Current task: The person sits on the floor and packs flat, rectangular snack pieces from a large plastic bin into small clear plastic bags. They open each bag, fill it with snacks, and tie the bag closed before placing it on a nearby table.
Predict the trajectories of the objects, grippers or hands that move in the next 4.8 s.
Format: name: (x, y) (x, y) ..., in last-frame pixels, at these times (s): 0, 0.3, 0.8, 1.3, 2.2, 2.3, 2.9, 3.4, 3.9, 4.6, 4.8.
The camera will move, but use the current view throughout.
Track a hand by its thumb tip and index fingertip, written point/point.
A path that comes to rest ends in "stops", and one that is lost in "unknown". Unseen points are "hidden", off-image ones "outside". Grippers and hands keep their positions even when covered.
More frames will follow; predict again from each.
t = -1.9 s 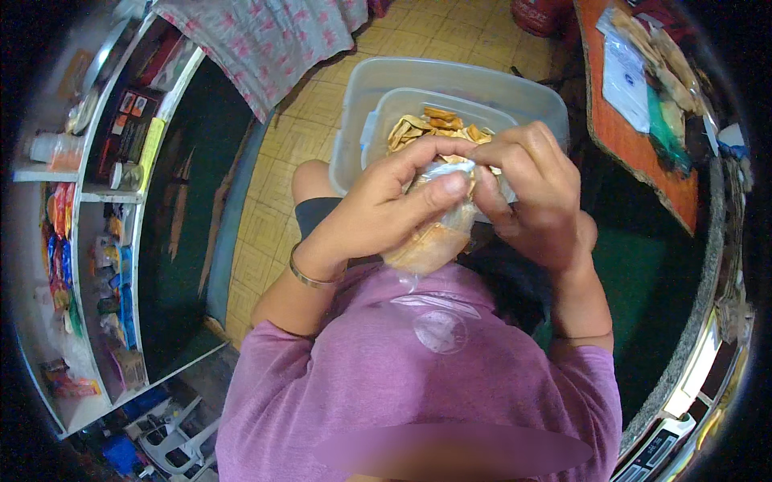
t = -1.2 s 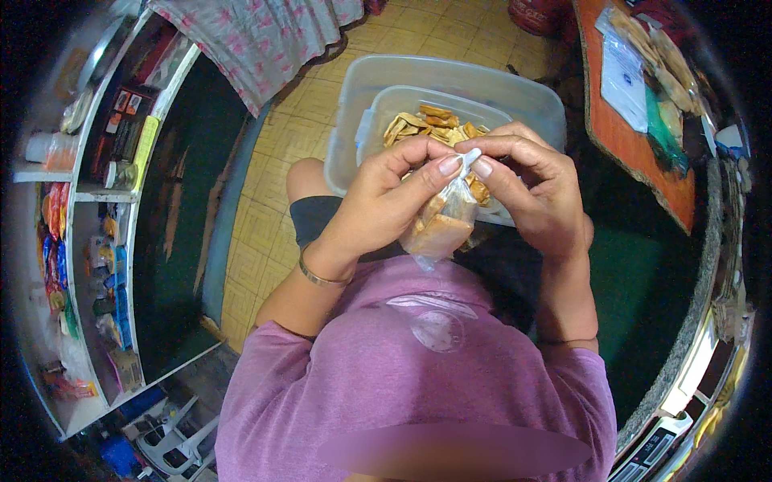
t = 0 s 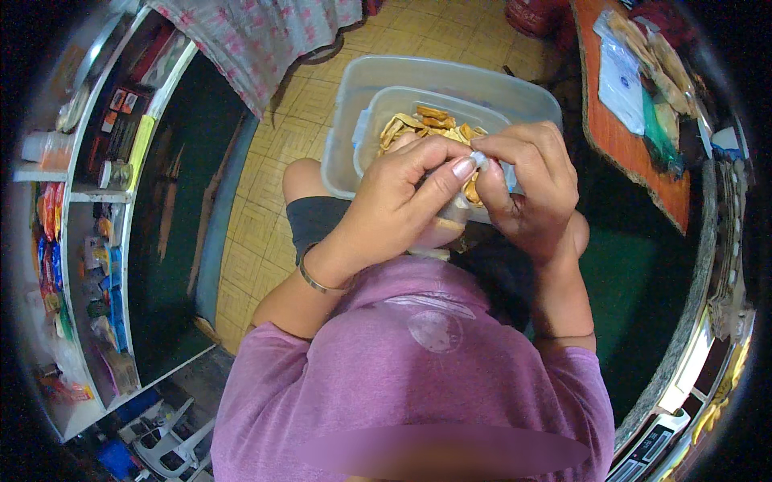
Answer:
filled clear bag of snacks: (444, 223) (449, 224) (430, 162) (416, 148) (422, 158) (421, 156) (653, 107) (658, 114) stops
left hand: (467, 169)/(470, 165) (459, 172)/(463, 167) (376, 108)/(397, 108) (380, 113)/(402, 109) (375, 90)/(386, 96) (374, 90)/(384, 95) (287, 108)/(313, 106) (268, 137)/(287, 127) (265, 135)/(283, 124) stops
right hand: (480, 160)/(481, 143) (480, 154)/(484, 138) (483, 166)/(457, 149) (445, 190)/(460, 141) (449, 187)/(450, 159) (448, 184)/(447, 159) (681, 133)/(685, 139) (676, 164)/(682, 170) (670, 159)/(677, 163) stops

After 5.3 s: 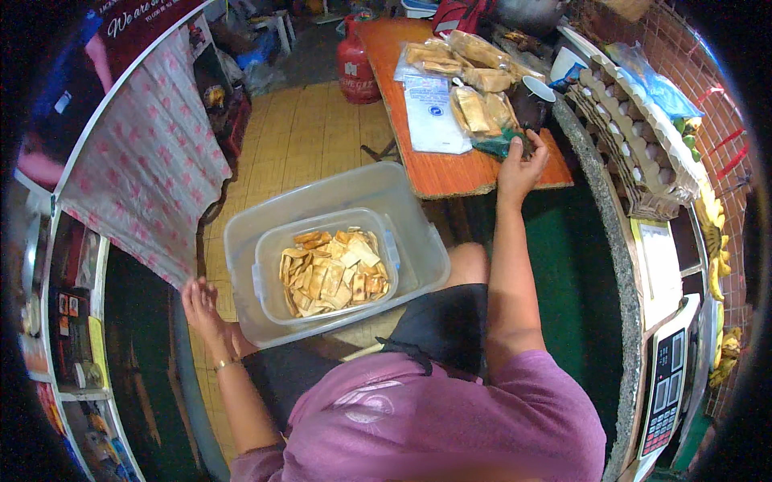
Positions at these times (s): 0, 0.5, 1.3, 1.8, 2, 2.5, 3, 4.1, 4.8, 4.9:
small clear plastic bag: hidden hidden hidden (455, 160) (485, 187) (484, 281) (384, 241) (316, 303) (300, 299) (312, 288)
left hand: (196, 286)/(193, 276) (423, 164)/(417, 143) (439, 140)/(431, 123) (443, 153)/(449, 137) (443, 147)/(450, 136) (461, 201)/(494, 198) (322, 298)/(332, 290) (322, 312)/(306, 319) (290, 293)/(278, 280) (300, 297)/(292, 285)
right hand: (520, 138)/(527, 135) (524, 138)/(510, 143) (443, 148)/(442, 144) (471, 167)/(470, 159) (513, 219)/(509, 213) (506, 228)/(487, 219) (435, 160)/(423, 152) (323, 274)/(317, 291) (322, 303)/(314, 281) (323, 288)/(320, 267)

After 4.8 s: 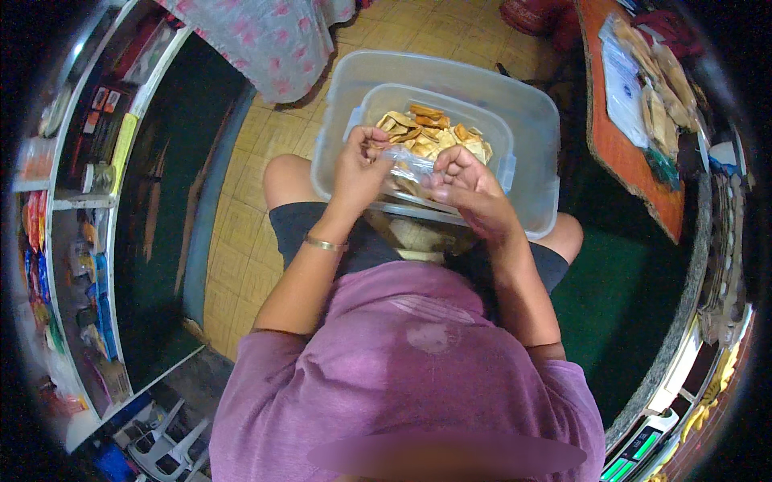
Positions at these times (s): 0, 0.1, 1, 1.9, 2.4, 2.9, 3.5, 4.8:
small clear plastic bag: (408, 169) (428, 165) (423, 152) (428, 145) (431, 162) (444, 135) (440, 167) (310, 138)
left hand: (397, 157)/(391, 136) (411, 166)/(407, 149) (420, 163)/(408, 142) (399, 155)/(393, 138) (402, 182)/(422, 164) (418, 133)/(429, 121) (399, 171)/(424, 157) (284, 131)/(293, 123)
right hand: (437, 187)/(438, 159) (439, 171)/(447, 148) (438, 164)/(450, 148) (451, 163)/(460, 132) (448, 166)/(462, 124) (440, 148)/(452, 109) (468, 178)/(479, 123) (492, 137)/(493, 130)

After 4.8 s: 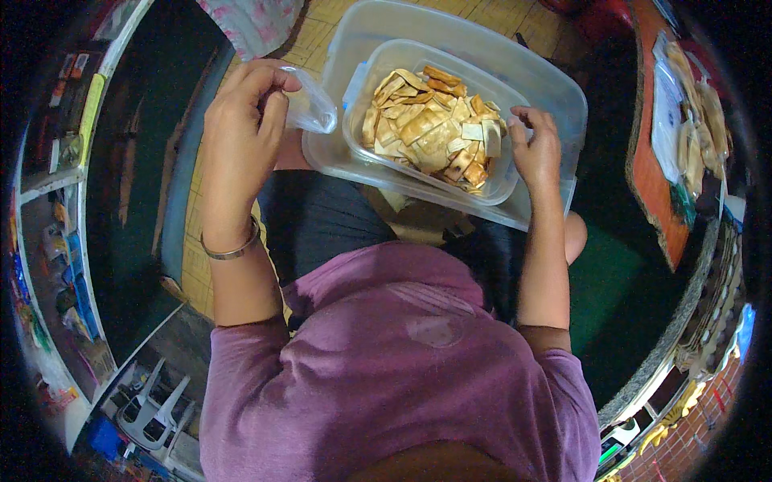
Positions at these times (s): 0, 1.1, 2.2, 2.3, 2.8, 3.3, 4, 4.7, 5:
small clear plastic bag: (306, 104) (272, 119) (334, 123) (334, 122) (367, 115) (368, 127) (387, 134) (403, 140) (389, 138)
flat golden snack piece: hidden hidden (468, 123) (471, 118) (435, 134) (423, 133) (418, 137) (430, 139) (418, 133)
left hand: (272, 93)/(286, 83) (245, 114)/(255, 101) (314, 103)/(311, 88) (317, 101)/(312, 92) (348, 124)/(361, 92) (368, 135)/(384, 103) (373, 145)/(399, 110) (381, 148)/(409, 112) (367, 156)/(404, 116)
right hand: (515, 120)/(518, 112) (397, 138)/(398, 132) (471, 140)/(483, 116) (474, 133)/(485, 116) (498, 148)/(467, 138) (470, 143)/(457, 135) (421, 151)/(440, 132) (427, 150)/(444, 135) (414, 154)/(429, 132)

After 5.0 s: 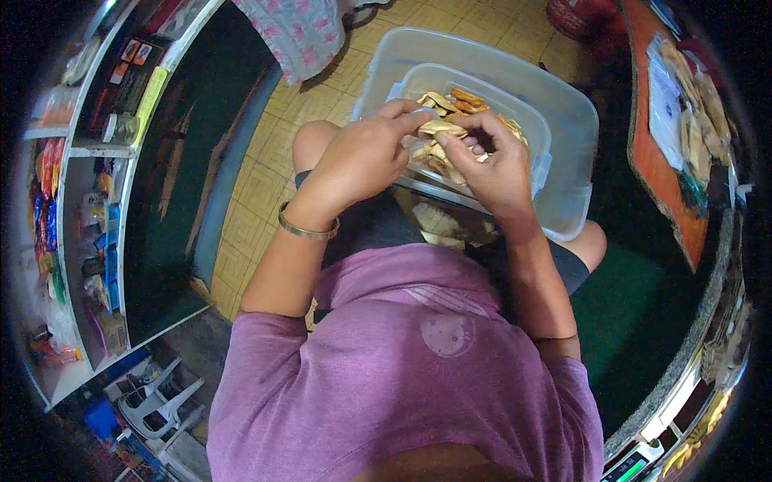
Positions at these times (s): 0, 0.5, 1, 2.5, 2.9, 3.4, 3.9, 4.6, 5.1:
small clear plastic bag: (417, 135) (420, 115) (424, 116) (464, 85) (461, 82) (451, 84) (445, 85) (436, 105) (438, 109)
flat golden snack piece: (440, 129) (420, 134) hidden (467, 90) (470, 93) (466, 97) (464, 97) (435, 99) (440, 99)
left hand: (399, 148)/(430, 117) (399, 146)/(428, 107) (408, 145)/(433, 108) (428, 131)/(426, 116) (468, 141)/(451, 108) (445, 121)/(438, 114) (435, 133)/(431, 118) (455, 141)/(450, 120) (461, 136)/(462, 123)
right hand: (437, 146)/(450, 129) (421, 166)/(424, 136) (429, 158)/(438, 128) (489, 132)/(478, 125) (491, 132)/(474, 126) (498, 129)/(482, 127) (492, 129)/(481, 127) (460, 135)/(472, 134) (458, 139)/(472, 140)

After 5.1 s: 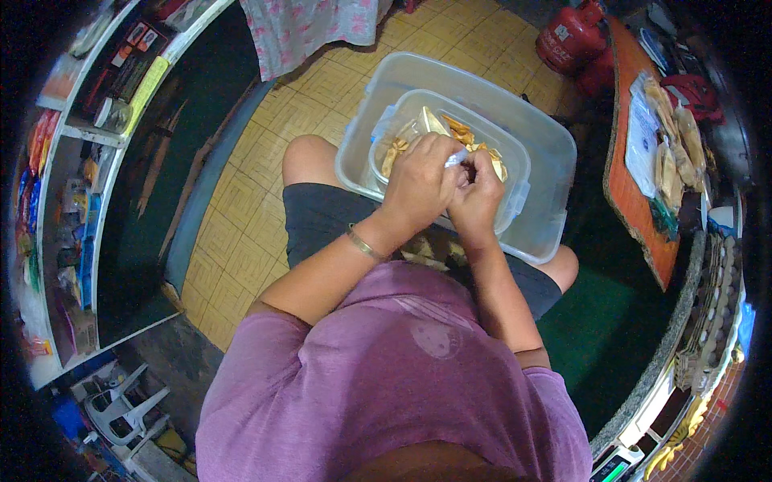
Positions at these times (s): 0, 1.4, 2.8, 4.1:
small clear plastic bag: (432, 135) (430, 152) (338, 175) (340, 178)
flat golden snack piece: (434, 125) (441, 145) (351, 174) (359, 191)
left hand: (451, 162)/(454, 150) (384, 119)/(377, 102) (313, 131)/(299, 127) (304, 137)/(293, 145)
right hand: (447, 165)/(460, 167) (470, 175)/(471, 160) (384, 189)/(383, 166) (395, 214)/(392, 208)

